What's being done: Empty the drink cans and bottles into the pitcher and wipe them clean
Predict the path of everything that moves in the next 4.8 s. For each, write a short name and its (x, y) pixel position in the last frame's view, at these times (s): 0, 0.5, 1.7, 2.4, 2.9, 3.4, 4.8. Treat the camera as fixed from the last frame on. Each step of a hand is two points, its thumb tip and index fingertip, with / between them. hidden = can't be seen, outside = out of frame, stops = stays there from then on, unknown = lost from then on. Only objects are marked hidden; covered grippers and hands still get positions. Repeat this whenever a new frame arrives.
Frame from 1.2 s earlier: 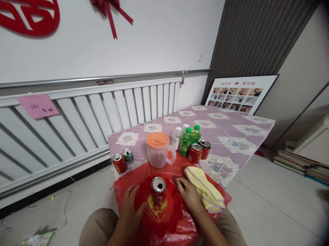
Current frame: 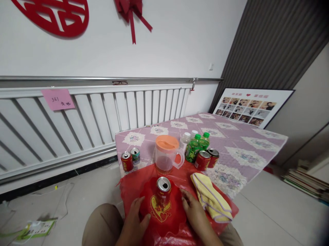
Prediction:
red drink can: (163, 191) (163, 191) (160, 185) stops
clear pitcher with orange lid: (168, 153) (168, 153) (168, 153) (168, 153) (168, 153) (167, 151) (194, 176)
yellow cloth: (212, 197) (212, 197) (206, 196) (207, 199) (201, 190) stops
red scalloped tray with gold heart: (161, 208) (158, 203) (162, 201) stops
left hand: (146, 215)/(144, 197) (142, 210)/(141, 193) (162, 193)/(153, 173) (160, 194)/(149, 175) (161, 196)/(153, 178) stops
right hand: (182, 197)/(177, 189) (180, 193)/(175, 186) (203, 199)/(201, 185) (193, 192)/(192, 180) (190, 169)/(190, 162) (180, 151)/(178, 159) (208, 160)/(211, 169)

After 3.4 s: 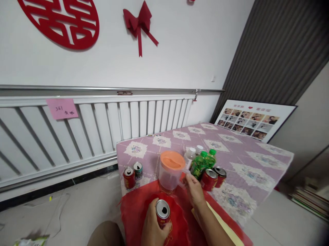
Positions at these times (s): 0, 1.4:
clear pitcher with orange lid: (172, 170) (204, 207)
right hand: (186, 172)/(183, 180) (219, 191)/(222, 199)

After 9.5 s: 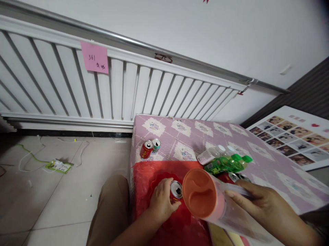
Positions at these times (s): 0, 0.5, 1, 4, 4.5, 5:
clear pitcher with orange lid: hidden (220, 205) (220, 205) (218, 200) (203, 180) (194, 167)

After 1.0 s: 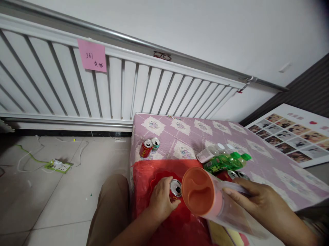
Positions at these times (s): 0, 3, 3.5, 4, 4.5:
clear pitcher with orange lid: (219, 202) (217, 197) (203, 178) (193, 165) (186, 156)
left hand: (177, 200)/(173, 178) (176, 200)/(172, 178) (174, 199)/(170, 178) (172, 199)/(168, 178) (170, 197)/(166, 178)
right hand: (223, 186)/(228, 192) (232, 185)/(232, 190) unknown

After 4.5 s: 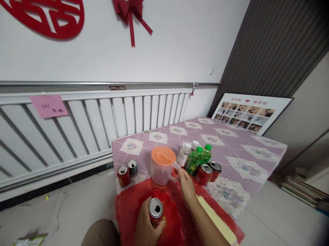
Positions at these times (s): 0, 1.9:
yellow cloth: (218, 221) (208, 221)
right hand: (179, 169)/(175, 171) (205, 225)/(199, 205)

